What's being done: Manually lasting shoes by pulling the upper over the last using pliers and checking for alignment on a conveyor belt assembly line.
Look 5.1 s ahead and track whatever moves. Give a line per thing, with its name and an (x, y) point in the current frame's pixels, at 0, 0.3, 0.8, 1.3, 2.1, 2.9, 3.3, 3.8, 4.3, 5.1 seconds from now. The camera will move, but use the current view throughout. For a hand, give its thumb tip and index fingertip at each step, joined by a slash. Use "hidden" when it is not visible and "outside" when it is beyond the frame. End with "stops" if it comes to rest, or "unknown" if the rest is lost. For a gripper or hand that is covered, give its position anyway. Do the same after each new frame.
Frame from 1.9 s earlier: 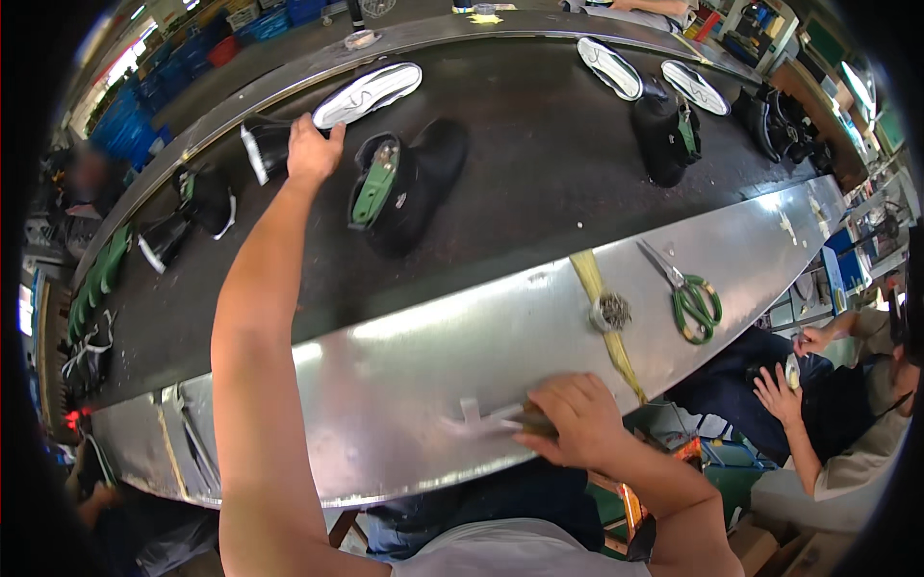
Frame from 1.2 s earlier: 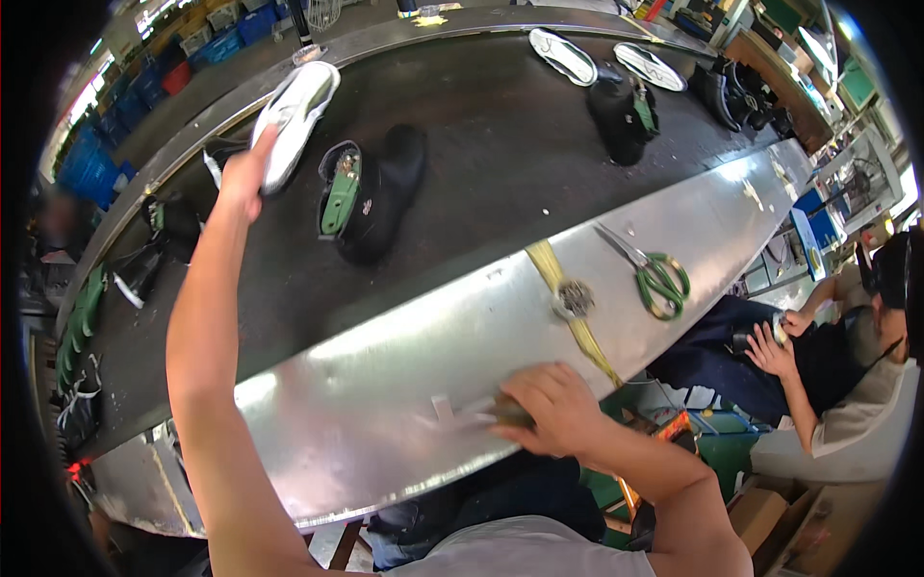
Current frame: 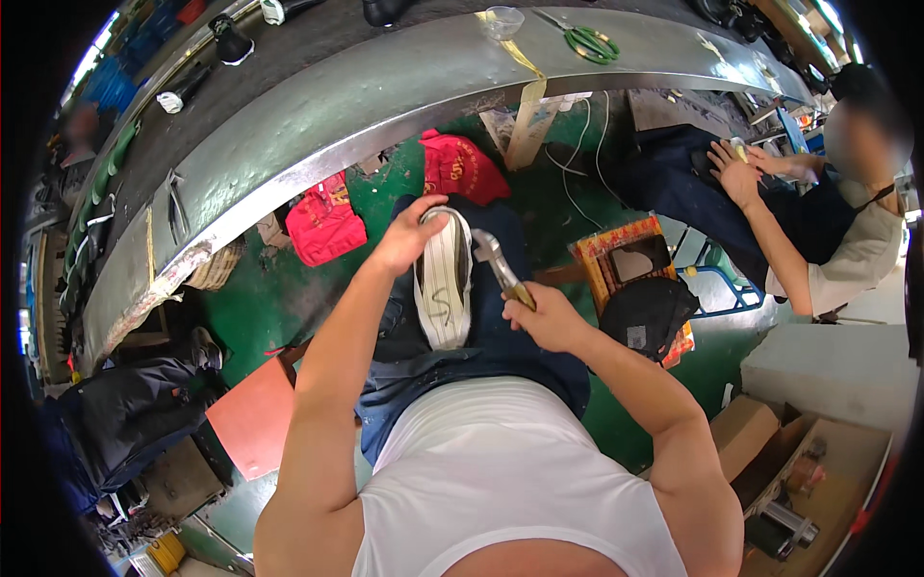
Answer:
black boot with white insole marked 5 and rope loop: (442, 278) (433, 286) (430, 289) (435, 289) (464, 248) (462, 287) (472, 285) (480, 289) (483, 287) (485, 279)
lasting pliers with yellowish handles: (501, 270) (469, 293) (457, 268) (485, 277) (549, 270) (530, 282) (509, 298) (508, 274) (511, 295) (524, 293)
left hand: (448, 218)/(448, 201) (419, 254)/(395, 201) (414, 251)/(410, 218) (422, 247)/(418, 217) (432, 275)/(432, 207) (474, 223)/(465, 226) (458, 278)/(444, 261) (461, 275)/(452, 268) (456, 301)/(451, 302) (466, 291)/(455, 259)
right hand: (508, 306)/(506, 300) (479, 327)/(478, 325) (465, 294)/(470, 287) (497, 317)/(501, 320) (557, 263)/(538, 277) (530, 312)/(527, 308) (520, 324)/(515, 331) (513, 302)/(514, 307) (540, 324)/(540, 313) (554, 295)/(543, 280)

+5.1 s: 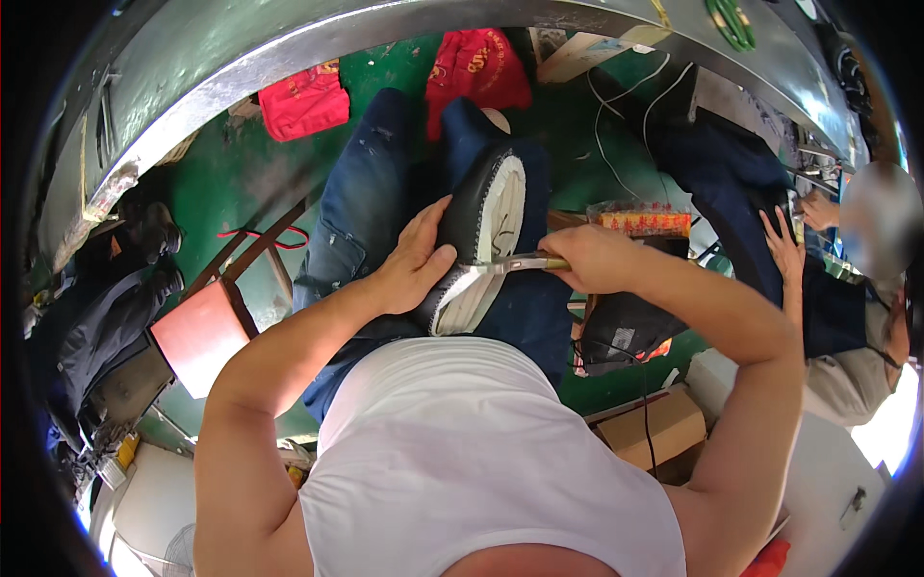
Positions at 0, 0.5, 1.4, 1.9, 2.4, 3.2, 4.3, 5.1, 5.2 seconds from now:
lasting pliers with yellowish handles: (520, 263) (513, 274) (499, 235) (524, 181) (505, 199) (489, 287) (510, 267) (514, 202) (534, 202)
left hand: (453, 250)/(446, 198) (467, 282)/(441, 183) (454, 235)/(453, 178) (462, 236)/(481, 191) (458, 229)/(425, 173) (479, 239)/(451, 168) (463, 278)/(429, 203) (467, 282)/(436, 205) (463, 194)/(437, 173)
right hand: (555, 278)/(547, 253) (540, 273)/(534, 248) (491, 269)/(495, 280) (535, 214)/(530, 231) (518, 232)/(531, 244) (512, 314)/(527, 297) (513, 308)/(520, 311) (524, 222)/(529, 238) (536, 219)/(528, 239)

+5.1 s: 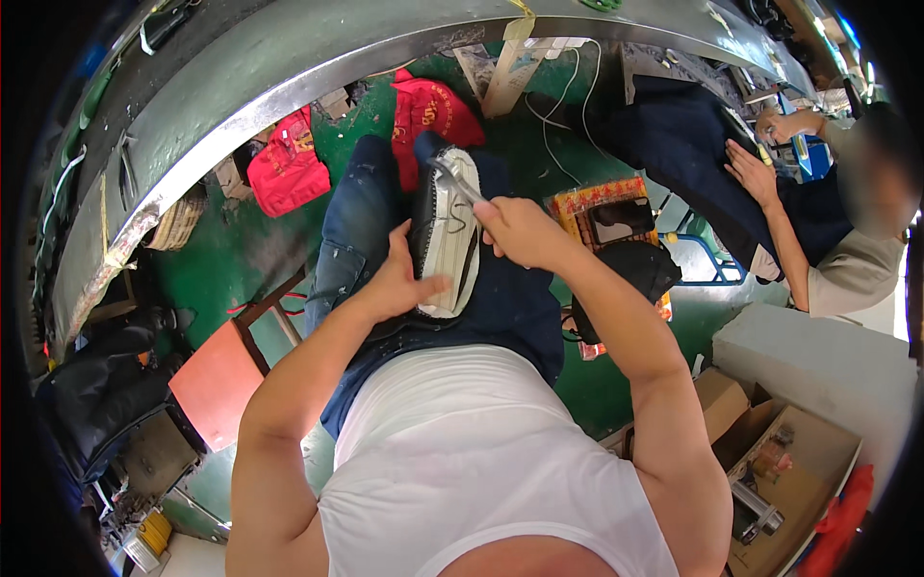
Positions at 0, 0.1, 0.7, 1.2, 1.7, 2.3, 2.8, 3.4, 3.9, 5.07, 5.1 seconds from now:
black boot with white insole marked 5 and rope loop: (446, 231) (444, 233) (440, 240) (418, 242) (422, 239) (406, 237) (403, 255) (384, 250) (397, 242) (434, 217) (438, 216)
lasting pliers with yellowish handles: (468, 192) (486, 190) (517, 230) (461, 250) (444, 254) (521, 221) (488, 277) (429, 228) (478, 224) (499, 222) (501, 218)
left hand: (447, 274)/(410, 219) (426, 198)/(407, 196) (421, 289)/(407, 244) (430, 259)/(418, 238) (437, 278)/(414, 237) (395, 275)/(367, 200) (392, 283)/(364, 217) (403, 281)/(370, 217) (403, 275)/(371, 211) (435, 236)/(399, 198) (442, 232)/(404, 199)
right hand: (478, 202)/(491, 223) (489, 200)/(492, 226) (526, 223)/(507, 246) (500, 268)/(485, 232) (485, 263)/(470, 246) (538, 260)/(526, 234) (530, 304)/(514, 284) (495, 217)/(479, 195) (544, 217)/(531, 204) (507, 249)/(487, 245) (511, 245)/(490, 242)

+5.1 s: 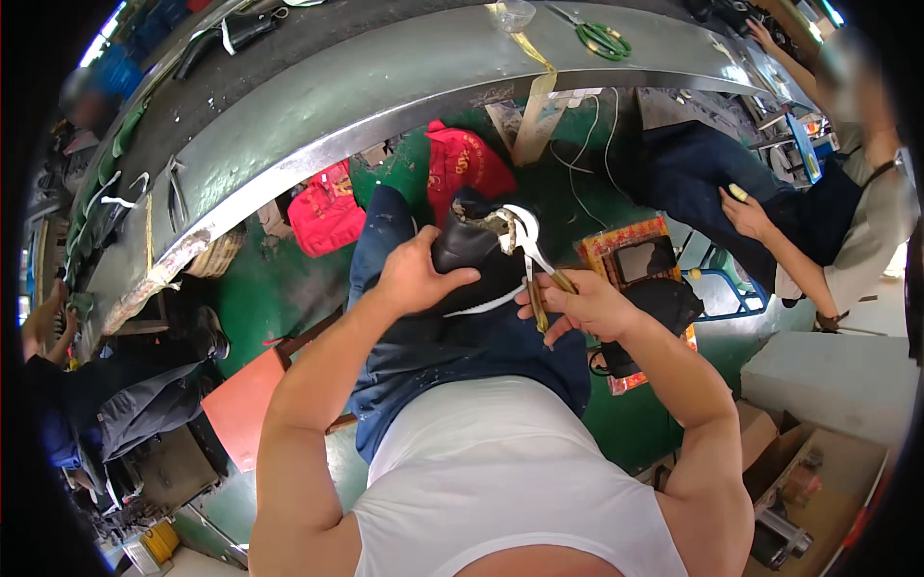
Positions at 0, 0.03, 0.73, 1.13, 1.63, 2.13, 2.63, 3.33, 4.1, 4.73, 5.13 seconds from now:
black boot with white insole marked 5 and rope loop: (474, 260) (477, 259) (471, 271) (466, 278) (469, 279) (464, 284) (454, 270) (456, 281) (460, 281) (455, 281) (424, 234)
lasting pliers with yellowish handles: (533, 264) (535, 261) (550, 269) (509, 299) (491, 289) (474, 283) (463, 286) (488, 263) (462, 283) (496, 275) (507, 224)
left hand: (474, 276)/(441, 241) (481, 273)/(446, 242) (451, 254)/(450, 273) (476, 318)/(440, 276) (477, 321)/(430, 272) (438, 287)/(458, 272) (414, 266)/(428, 266) (449, 290)/(440, 253) (446, 309)/(420, 284) (456, 269)/(437, 276) (440, 293)/(417, 242)
right hand: (541, 288)/(522, 285) (544, 284)/(525, 283) (559, 304)/(556, 298) (546, 319)/(534, 286) (533, 304)/(522, 284) (508, 300)/(518, 289) (497, 312)/(500, 296) (516, 286)/(521, 282) (481, 293)/(499, 295) (505, 279)/(508, 297) (498, 241)/(495, 251)

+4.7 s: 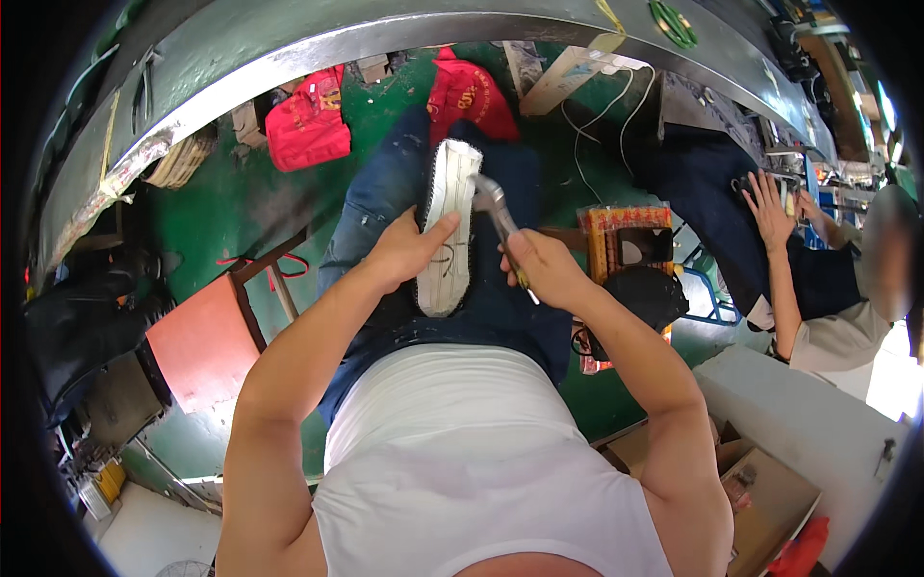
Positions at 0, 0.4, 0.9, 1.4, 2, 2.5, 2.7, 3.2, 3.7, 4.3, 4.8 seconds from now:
black boot with white insole marked 5 and rope loop: (448, 226) (431, 168) (449, 202) (462, 220) (441, 194) (449, 204) (455, 196) (364, 97) outside outside outside
lasting pliers with yellowish handles: (504, 231) (529, 175) (506, 171) outside outside stops
left hand: (454, 214)/(426, 216) (436, 240)/(416, 176) (439, 277)/(432, 169) (446, 239)/(420, 190) (377, 151)/(438, 150) (420, 179)/(451, 185) (433, 168)/(461, 176) (326, 129)/(359, 52) (402, 10)/outside outside outside
right hand: (509, 236)/(505, 255) (516, 194)/(505, 204) (485, 211)/(483, 191) (514, 0)/outside (488, 126)/(435, 120) (468, 154)/(446, 173) (481, 148)/(459, 164) (455, 244)/(421, 42) (470, 2)/outside (517, 9)/outside (523, 27)/outside

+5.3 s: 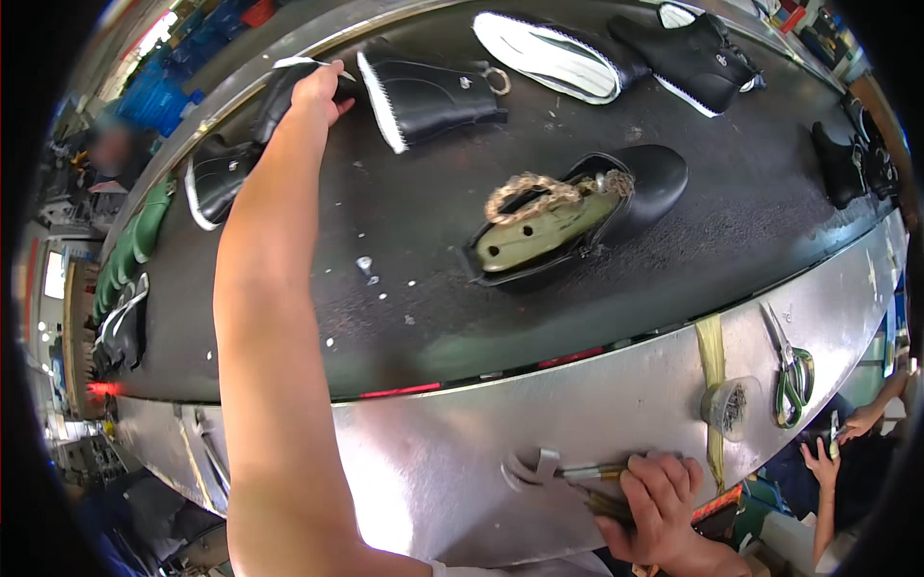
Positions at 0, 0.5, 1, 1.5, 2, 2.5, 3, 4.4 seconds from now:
lasting pliers with yellowish handles: (570, 480) (570, 480) (570, 480) (570, 480) (559, 386) outside (558, 538) (557, 522)
black boot with white insole marked 2: (293, 89) (249, 180) outside outside outside outside (529, 576) outside
left hand: (337, 60)/(336, 68) (171, 172)/(224, 147) outside (511, 571)/(507, 540) outside/(480, 550) (523, 548)/(524, 513) (525, 542)/(531, 516) outside
right hand: (603, 520)/(629, 476) (594, 475)/(618, 441) outside outside/(546, 567) (558, 428)/(602, 374) outside (561, 569)/(568, 559) (572, 546)/(535, 535)

